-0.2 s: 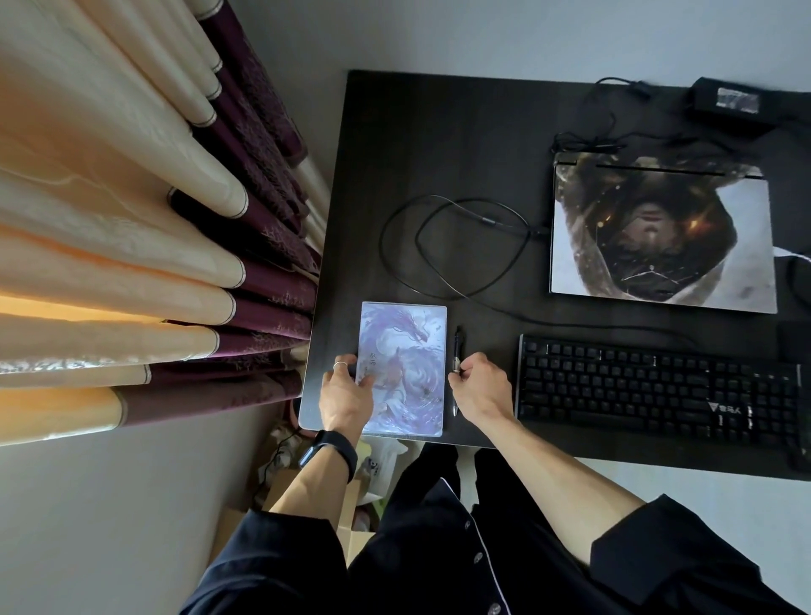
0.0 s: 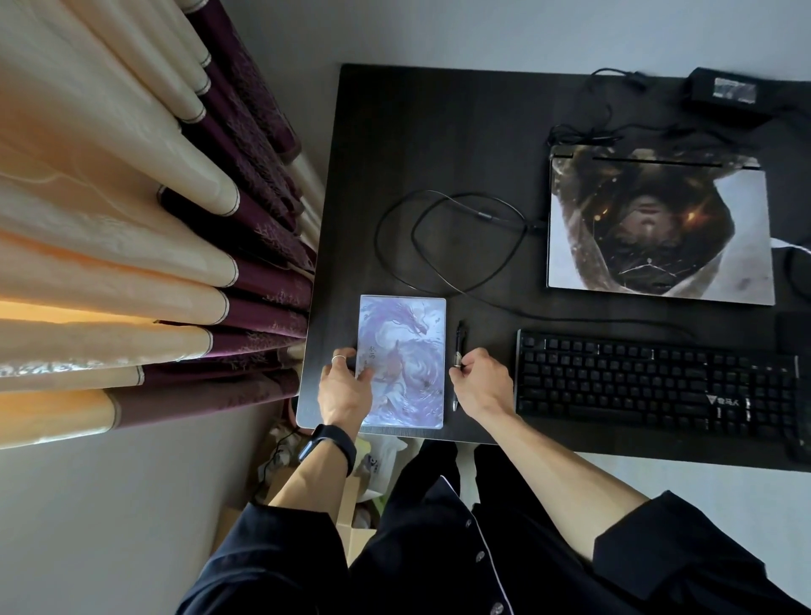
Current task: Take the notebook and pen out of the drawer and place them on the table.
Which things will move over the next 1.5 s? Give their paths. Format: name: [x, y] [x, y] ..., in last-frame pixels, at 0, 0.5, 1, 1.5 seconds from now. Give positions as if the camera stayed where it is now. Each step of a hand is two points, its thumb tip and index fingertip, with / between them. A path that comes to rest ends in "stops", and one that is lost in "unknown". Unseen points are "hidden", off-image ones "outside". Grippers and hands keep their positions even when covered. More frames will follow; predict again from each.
left hand: [368, 366]/[354, 356] [372, 363]/[358, 352] [369, 364]/[358, 352] [460, 387]/[448, 355]
right hand: [456, 366]/[464, 363] [457, 367]/[465, 364] [453, 373]/[465, 369] [548, 401]/[546, 393]

